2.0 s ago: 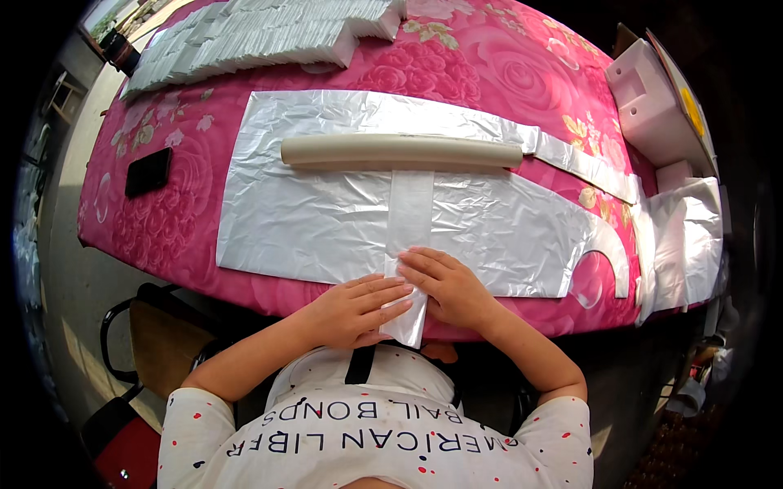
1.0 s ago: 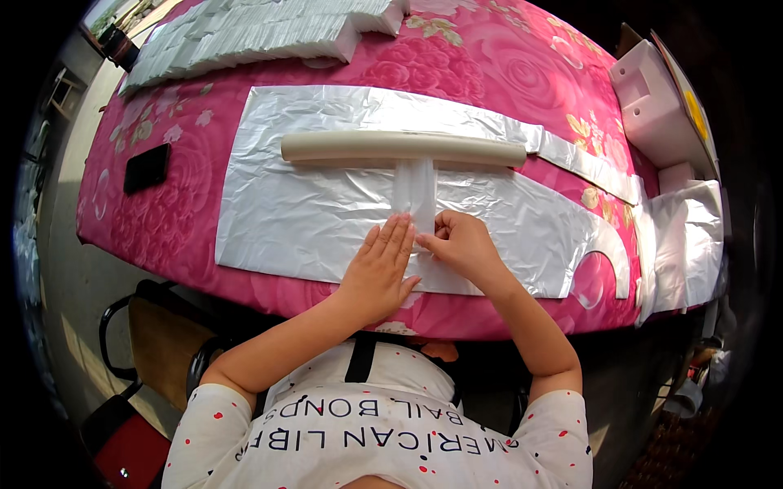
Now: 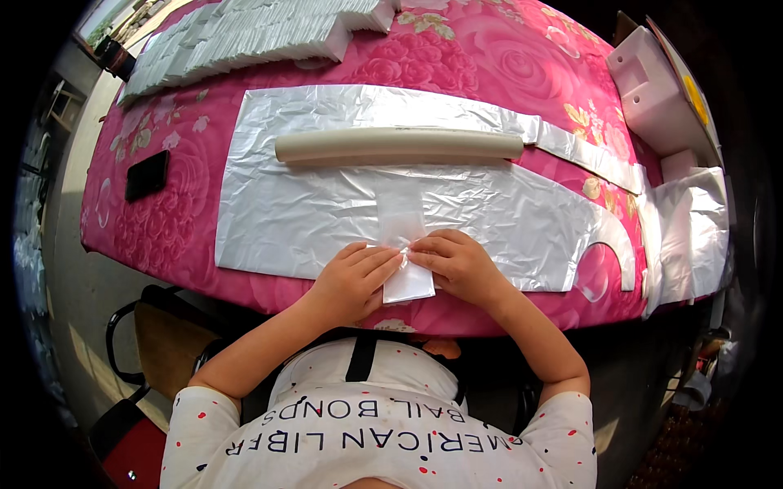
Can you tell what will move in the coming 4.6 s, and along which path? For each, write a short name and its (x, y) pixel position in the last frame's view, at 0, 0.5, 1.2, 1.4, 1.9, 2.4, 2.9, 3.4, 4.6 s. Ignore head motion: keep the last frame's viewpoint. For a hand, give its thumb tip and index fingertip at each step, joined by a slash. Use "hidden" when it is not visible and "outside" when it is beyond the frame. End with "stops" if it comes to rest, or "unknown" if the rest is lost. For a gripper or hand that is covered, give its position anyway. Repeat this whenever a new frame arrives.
beige plastic pipe: (399, 144) (399, 144) (399, 144) (399, 144) (399, 144) (399, 144) (399, 144) (399, 144) (473, 226)
white plastic apron: (404, 244) (401, 212) (408, 211) (407, 214) (398, 211) (307, 311) (342, 219) (449, 66) (453, 63)
white plastic apron: (352, 200) (352, 200) (352, 200) (352, 200) (352, 200) (352, 200) (352, 200) (352, 200) (421, 193)
left hand: (384, 285)/(402, 259) (387, 231)/(363, 188) (429, 251)/(407, 185) (431, 260)/(404, 183) (374, 268)/(369, 221) (309, 332)/(318, 329) (309, 326)/(301, 297) (318, 328)/(322, 310) (484, 300)/(494, 257)
right hand: (432, 265)/(412, 254) (418, 217)/(424, 229) (418, 211)/(431, 229) (415, 219)/(429, 230) (410, 224)/(413, 196) (289, 328)/(278, 292) (372, 216)/(372, 207) (455, 71)/(473, 66) (618, 252)/(623, 245)

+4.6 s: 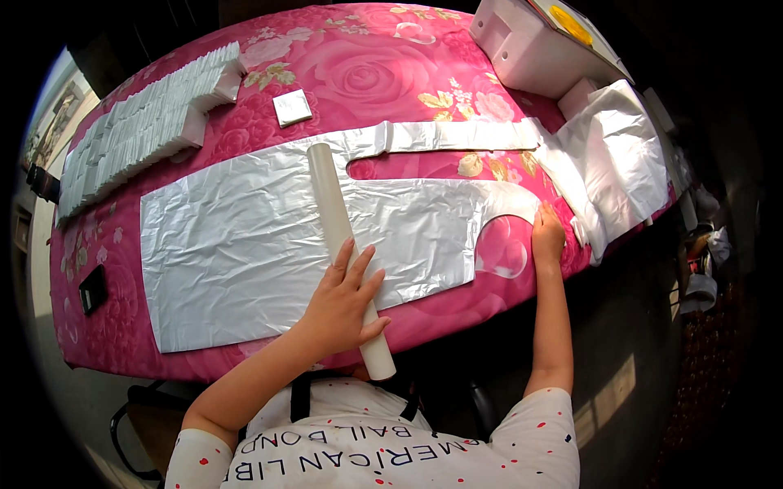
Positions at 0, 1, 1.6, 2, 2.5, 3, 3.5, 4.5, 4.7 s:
beige plastic pipe: (345, 254) (349, 254) (346, 257) (354, 258) (360, 262) (352, 262) (352, 262) (360, 261) (374, 259)
white plastic apron: (300, 238) (291, 244) (288, 248) (277, 244) (263, 245) (267, 237) (265, 235) (230, 249) (254, 242)
left hand: (384, 319)/(380, 275) (393, 310)/(389, 266) (238, 280)/(242, 283) (159, 280)/(153, 255) (339, 270)/(333, 230) (337, 273)/(330, 233) (338, 273)/(330, 232) (294, 187)/(306, 173) (288, 159)/(319, 170)
right hand: (537, 213)/(541, 204) (495, 213)/(504, 213) (374, 349)/(397, 334) (370, 356)/(389, 346) (375, 364)/(392, 349) (352, 138)/(339, 150) (520, 108)/(512, 94) (312, 271)/(298, 238) (372, 262)/(363, 230)

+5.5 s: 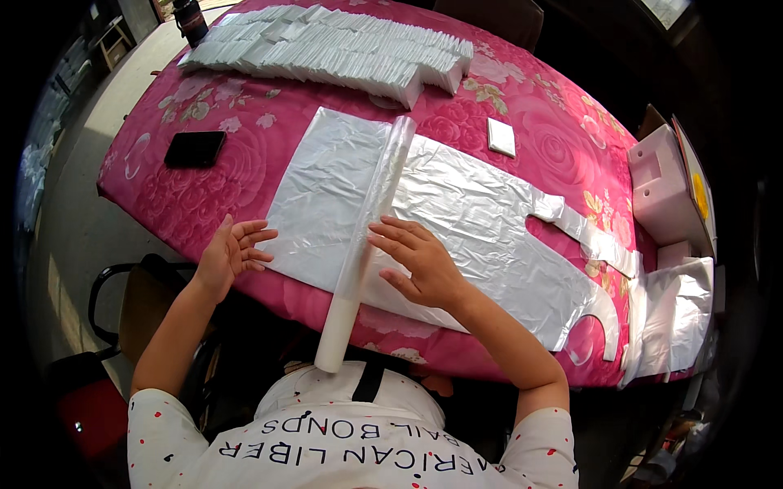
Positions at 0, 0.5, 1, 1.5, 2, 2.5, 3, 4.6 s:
beige plastic pipe: (367, 238) (293, 216) (351, 238) (390, 254) (372, 288) (347, 313) (329, 346) (531, 254)
white plastic apron: (361, 214) (297, 190) (363, 200) (410, 229) (406, 258) (392, 276) (498, 257) (437, 280)
left hand: (227, 212)/(267, 225) (282, 313)/(252, 268) (300, 343)/(350, 330) (366, 351)/(366, 324) (332, 322)/(344, 334) (319, 342)/(334, 356) (296, 376)/(300, 369) (414, 382)/(439, 336)
right hand: (381, 273)/(369, 236) (268, 200)/(276, 160) (349, 181)/(352, 175) (391, 230)/(398, 205) (417, 228)/(429, 219) (441, 226)/(437, 229) (566, 223)/(561, 224) (526, 276)/(535, 249)

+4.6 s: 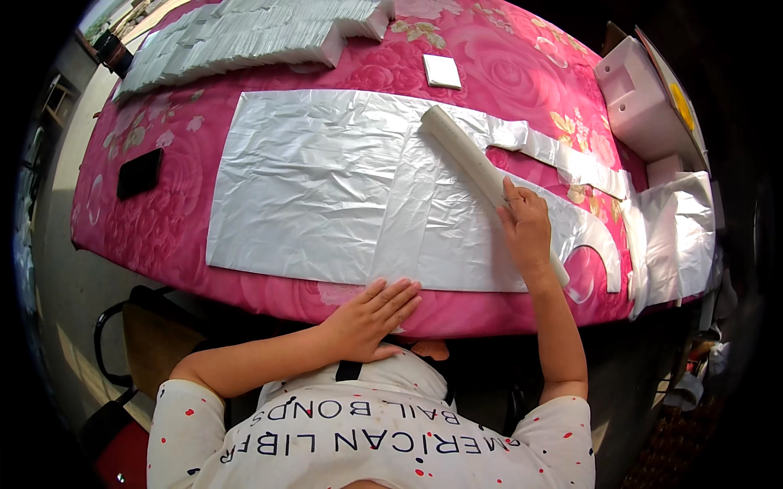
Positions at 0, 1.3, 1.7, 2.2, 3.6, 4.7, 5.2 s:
beige plastic pipe: (499, 189) (416, 145) stops
white plastic apron: (400, 238) (397, 252) (401, 251) (402, 206) (394, 224) (383, 221) (287, 315)
left hand: (400, 352)/(415, 298) (375, 323)/(398, 293) (388, 293)/(387, 230) (401, 271)/(399, 221) (378, 239)/(355, 194) (329, 334)/(339, 326) (282, 342)/(279, 336)
right hand: (500, 215)/(502, 183) (415, 283)/(396, 258) (420, 258)/(411, 245) (415, 234)/(429, 213) (408, 225)/(418, 241) (345, 237)/(352, 190) (273, 335)/(255, 321)

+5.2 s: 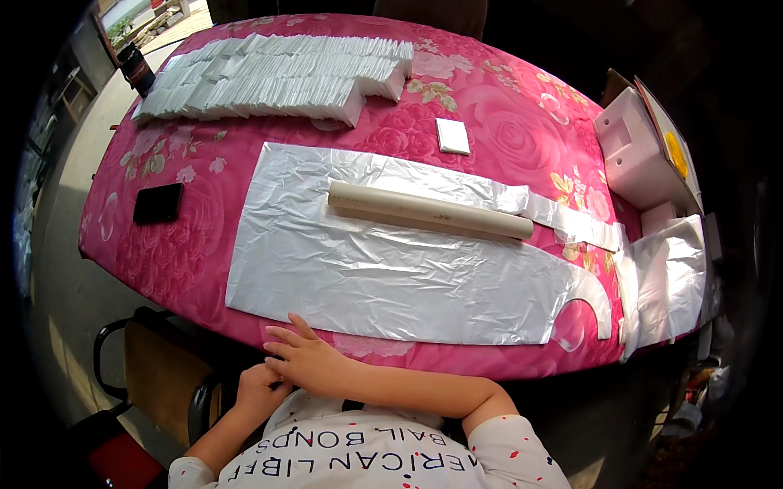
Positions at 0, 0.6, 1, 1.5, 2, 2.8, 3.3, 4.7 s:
white plastic apron: (453, 136) (453, 136) (450, 134) (380, 283) (378, 262) (402, 82) (398, 85) hidden
white plastic apron: (300, 357) (453, 136) (451, 129) (383, 283) (380, 272) (409, 104) (404, 95) hidden
left hand: (292, 381)/(290, 375) (306, 361)/(305, 339) (319, 348)/(319, 322) (395, 299)/(376, 267) (372, 287)/(366, 277) (346, 253)/(356, 239) (333, 265)/(335, 247) (342, 276)/(344, 260)
right hand: (286, 374)/(270, 360) (458, 141)/(466, 142) (453, 136)/(462, 137) (382, 300)/(379, 269) (387, 280)/(396, 256) (424, 112)/(432, 105) (399, 108)/(411, 94) (445, 69)/(460, 91)

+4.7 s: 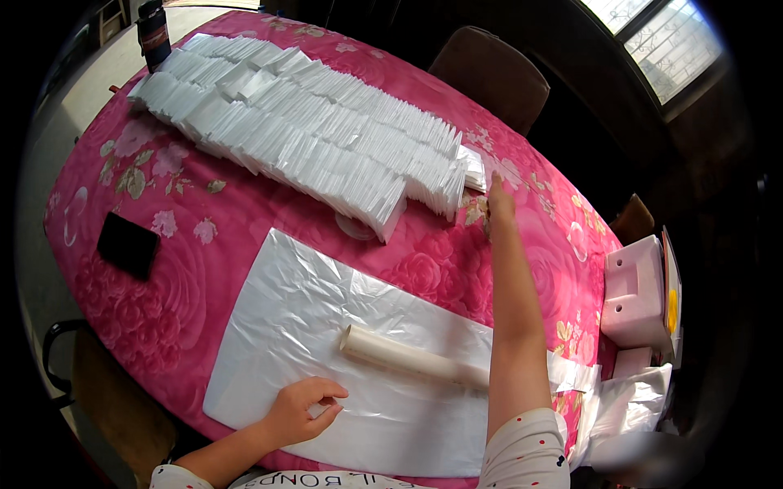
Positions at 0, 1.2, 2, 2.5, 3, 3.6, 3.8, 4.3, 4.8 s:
beige plastic pipe: (431, 366) (431, 366) (431, 366) (431, 366) (431, 366) (439, 423) (527, 419) (473, 433) (440, 438)
small bunch of folded white aprons: (472, 169) (467, 148) (468, 146) (476, 151) hidden hidden hidden hidden hidden
left hand: (337, 407)/(344, 395) (343, 414)/(351, 403) (344, 415)/(352, 404) (348, 411)/(352, 402) (341, 403)/(346, 396) (338, 383)/(335, 341) (337, 380)/(334, 338) (375, 411)/(390, 375) (436, 453)/(461, 417)
right hand: (494, 173)/(497, 197) (461, 141)/(474, 145) (456, 140)/(456, 148) (503, 142)/(493, 155) (465, 310)/(461, 291) (425, 443)/(454, 416) (513, 422)/(540, 405) (466, 441)/(482, 413) (529, 426)/(540, 411)

